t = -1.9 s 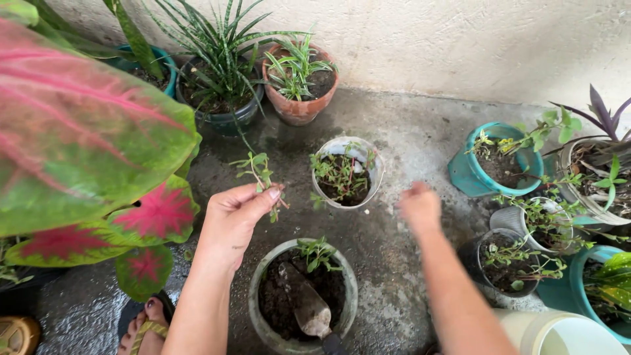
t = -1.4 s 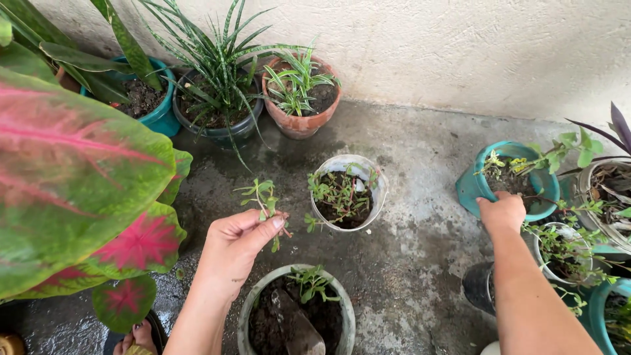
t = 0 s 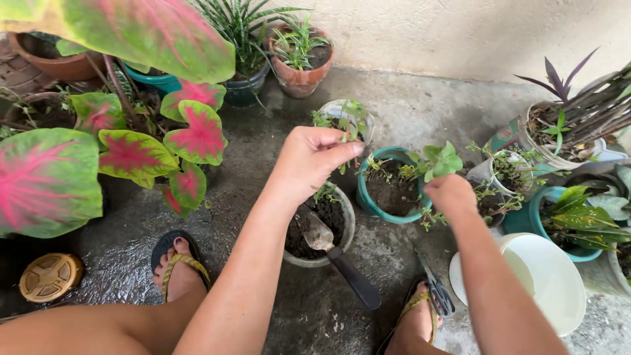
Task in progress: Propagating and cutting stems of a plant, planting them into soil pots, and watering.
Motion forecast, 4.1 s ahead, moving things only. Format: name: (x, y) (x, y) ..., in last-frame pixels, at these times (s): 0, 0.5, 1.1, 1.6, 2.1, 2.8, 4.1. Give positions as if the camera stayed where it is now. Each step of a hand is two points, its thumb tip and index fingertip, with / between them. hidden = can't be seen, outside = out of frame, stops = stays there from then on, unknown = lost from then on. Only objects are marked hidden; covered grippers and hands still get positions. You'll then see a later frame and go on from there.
leafy stem cutting: (350, 132) (340, 127) (333, 126) (350, 138) hidden hidden (313, 180)
thin curved stem cutting: (431, 219) (426, 219) (432, 228) (438, 236) (389, 189) (351, 171) (364, 165)
left hand: (358, 149)/(359, 151) (346, 146)/(342, 153) (339, 143)/(337, 150) (352, 156)/(345, 162) (354, 176)/(348, 181) (342, 188)/(336, 188) (308, 193)/(304, 192)
right hand: (427, 188)/(430, 187) (423, 203)/(426, 197) (423, 199)/(427, 192) (426, 207)/(429, 203) (389, 192)/(390, 186) (361, 183)/(358, 179) (372, 180)/(369, 176)

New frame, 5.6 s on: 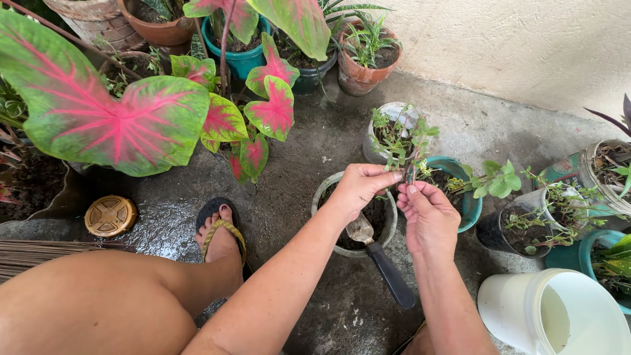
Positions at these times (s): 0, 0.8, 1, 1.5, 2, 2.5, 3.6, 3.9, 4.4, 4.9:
leafy stem cutting: (414, 153) (548, 153) (558, 160) (522, 175) (478, 165) (509, 164) (407, 167) (378, 159) (348, 170) (336, 174)
thin curved stem cutting: (422, 172) (411, 197) (443, 208) (449, 221) (429, 207) stops
black-handled garden trowel: (371, 245) (371, 245) (371, 245) (371, 245) (371, 245) (371, 245) (371, 245) (371, 245) (371, 245) (391, 233)
left hand: (398, 176)/(401, 177) (405, 214)/(402, 212) (433, 229)/(423, 229) (431, 213)/(432, 213) (442, 197)/(446, 193) (448, 196)/(462, 184) (413, 185)/(412, 190) (389, 182)/(386, 183) (347, 188)/(340, 186) (336, 194)/(332, 188)
right hand: (413, 188)/(413, 184) (520, 185)/(523, 184) (534, 196)/(535, 194) (515, 205)/(518, 202) (476, 199)/(477, 196) (499, 200)/(500, 198) (417, 197)/(418, 191) (432, 223)/(430, 223) (382, 252)/(388, 259) (409, 254)/(419, 253)

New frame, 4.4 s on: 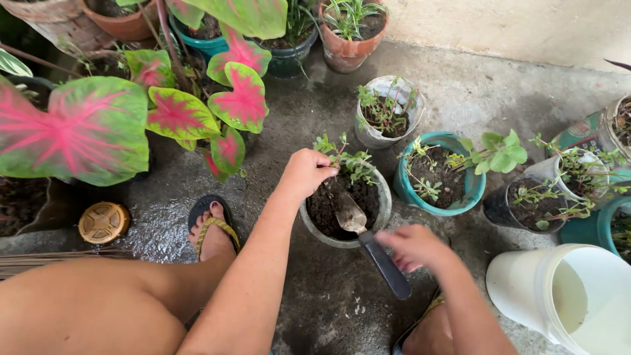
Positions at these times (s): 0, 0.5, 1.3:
leafy stem cutting: (335, 154) (325, 159) (326, 167)
black-handled garden trowel: (363, 233) (381, 218) (375, 219)
left hand: (336, 173)/(329, 172) (327, 180)/(322, 175) (327, 184)/(323, 178)
right hand: (379, 236)/(388, 243) (402, 239)/(414, 237) (388, 233)/(406, 235)

